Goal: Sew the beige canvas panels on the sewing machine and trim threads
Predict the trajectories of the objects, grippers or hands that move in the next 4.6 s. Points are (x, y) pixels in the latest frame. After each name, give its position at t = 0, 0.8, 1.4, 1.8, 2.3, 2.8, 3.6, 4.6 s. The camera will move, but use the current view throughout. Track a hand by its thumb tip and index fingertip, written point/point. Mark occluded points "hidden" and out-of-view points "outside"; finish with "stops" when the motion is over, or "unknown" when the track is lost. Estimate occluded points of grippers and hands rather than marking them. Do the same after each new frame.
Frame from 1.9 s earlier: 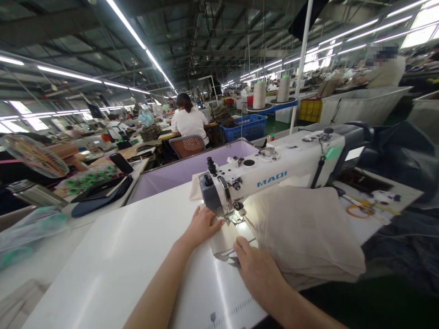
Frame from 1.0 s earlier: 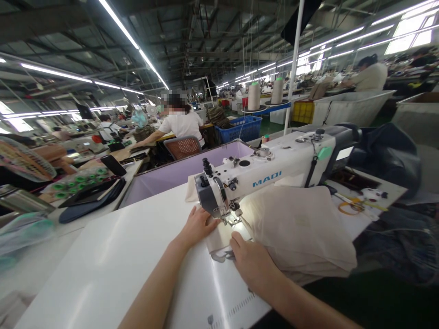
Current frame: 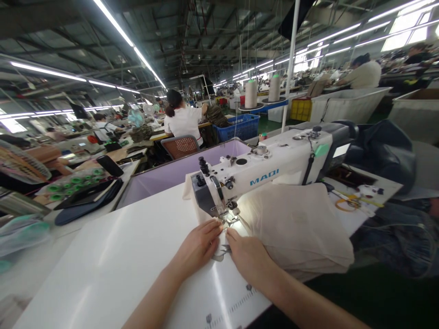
small metal thread snips: (227, 249) (229, 257) (235, 262) (233, 262) (227, 247) (229, 255) (229, 255) (237, 255)
beige canvas panel: (209, 219) (205, 214) (194, 260) (193, 254) (190, 239) (189, 235) (189, 234) (212, 250)
left hand: (217, 238)/(226, 230) (216, 234)/(224, 224) (225, 264)/(237, 249) (226, 264)/(236, 247) (220, 243)/(226, 236) (219, 235)/(224, 226) (219, 234)/(223, 225) (186, 251)/(183, 257)
right hand: (236, 245)/(227, 240) (239, 256)/(229, 247) (244, 260)/(234, 256) (244, 259)/(233, 252) (236, 244)/(229, 242) (239, 252)/(231, 246) (238, 251)/(231, 247) (248, 253)/(236, 255)

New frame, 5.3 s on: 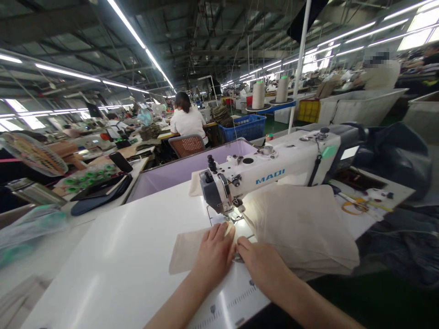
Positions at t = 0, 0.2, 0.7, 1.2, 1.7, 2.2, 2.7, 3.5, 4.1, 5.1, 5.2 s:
small metal thread snips: (239, 259) (238, 254) (238, 252) (236, 248) (237, 255) (231, 239) (233, 250) (235, 254) (237, 261) (233, 248) (233, 245)
beige canvas panel: (198, 248) (198, 247) (197, 245) (198, 243) (200, 242) (199, 229) (198, 223) (223, 279) (238, 279) (230, 269) (229, 263)
left hand: (232, 244)/(237, 229) (232, 240)/(234, 225) (230, 237)/(233, 223) (228, 239)/(232, 223) (230, 258)/(239, 241) (224, 236)/(231, 228) (224, 229)/(229, 220) (226, 240)/(232, 235) (230, 249)/(237, 243) (227, 243)/(232, 232) (226, 239)/(231, 231)
right hand: (249, 255)/(240, 256) (248, 253)/(240, 253) (246, 249)/(238, 250) (244, 247)/(237, 248) (247, 252)/(237, 246) (239, 236)/(233, 236) (244, 246)/(235, 243) (246, 251)/(234, 243) (251, 258)/(237, 249) (244, 246)/(238, 247) (242, 243)/(236, 243)

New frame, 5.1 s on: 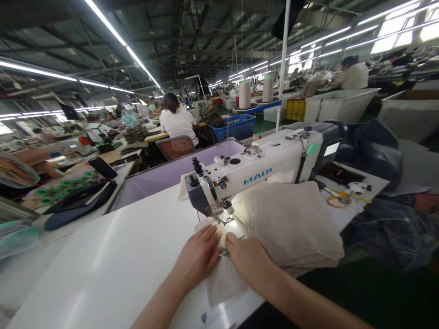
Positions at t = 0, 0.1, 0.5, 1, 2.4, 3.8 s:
small metal thread snips: (225, 252) (224, 249) (222, 244) (233, 265) (229, 256) (222, 245)
beige canvas panel: (222, 274) (221, 268) (220, 265) (225, 272) (230, 286) (223, 265)
left hand: (218, 248)/(223, 236) (217, 243)/(222, 234) (217, 241)/(222, 234) (221, 253)/(219, 231) (223, 260)/(225, 235) (223, 250)/(222, 231)
right hand: (236, 249)/(230, 250) (234, 246)/(228, 246) (232, 242)/(226, 242) (243, 260)/(233, 259) (238, 252)/(228, 247) (232, 241)/(224, 236)

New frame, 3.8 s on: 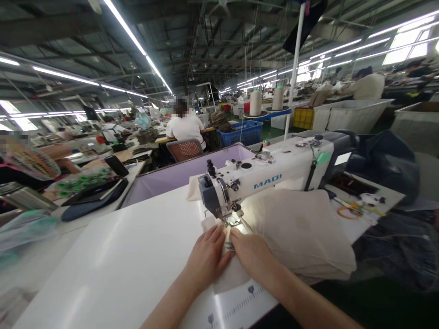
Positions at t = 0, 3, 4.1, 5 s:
small metal thread snips: (230, 247) hidden (312, 253) outside
beige canvas panel: (298, 228) (298, 228) (282, 226) (216, 290)
left hand: (230, 252)/(230, 233) (179, 303)/(187, 298) (278, 246)/(287, 226) unknown

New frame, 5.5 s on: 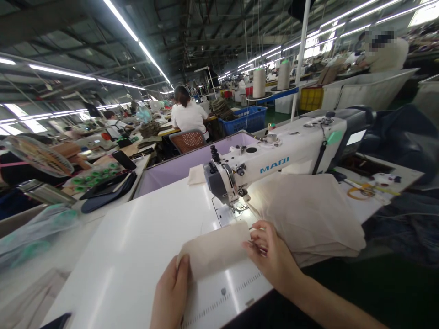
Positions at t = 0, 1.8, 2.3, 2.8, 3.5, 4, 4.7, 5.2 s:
small metal thread snips: (257, 245) (244, 244) (244, 243) (243, 243) (248, 246) (245, 249) (249, 261) (241, 248)
beige canvas panel: (217, 250) (222, 245) (222, 246) (221, 245) (212, 255) (216, 245) (230, 228) (231, 220)
right hand: (247, 242)/(252, 228) (251, 249)/(241, 248) (251, 247)/(242, 246) (251, 246)/(244, 248) (252, 246)/(245, 247) (255, 249)/(247, 248) (258, 261)/(243, 251) (251, 247)/(240, 241)

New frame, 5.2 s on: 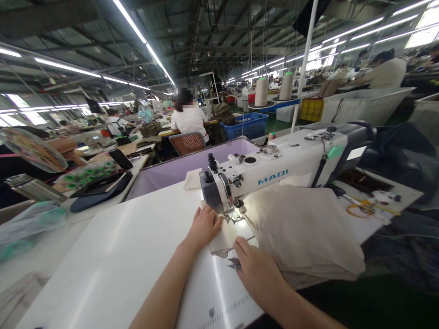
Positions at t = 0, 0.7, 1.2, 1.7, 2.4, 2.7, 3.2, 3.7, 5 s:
small metal thread snips: (235, 263) (234, 261) (233, 255) (234, 254) (231, 251) (231, 255) (231, 254) (233, 254) (235, 253)
beige canvas panel: (225, 235) (225, 234) (225, 232) (218, 222) (209, 209) (209, 208) (207, 209) (191, 257) (192, 255)
left hand: (220, 218)/(221, 218) (221, 217)/(221, 216) (220, 216)/(220, 217) (227, 251)/(236, 241) (223, 229)/(230, 221) (224, 229)/(230, 221) (222, 229)/(227, 218) (225, 238)/(233, 236) (231, 242)/(234, 228)
right hand: (245, 262)/(234, 254) (244, 261)/(235, 252) (243, 255)/(237, 253) (243, 252)/(233, 245) (240, 248)/(231, 240) (240, 250)/(231, 240) (240, 251)/(232, 242) (242, 252)/(232, 242) (243, 248)/(233, 243)

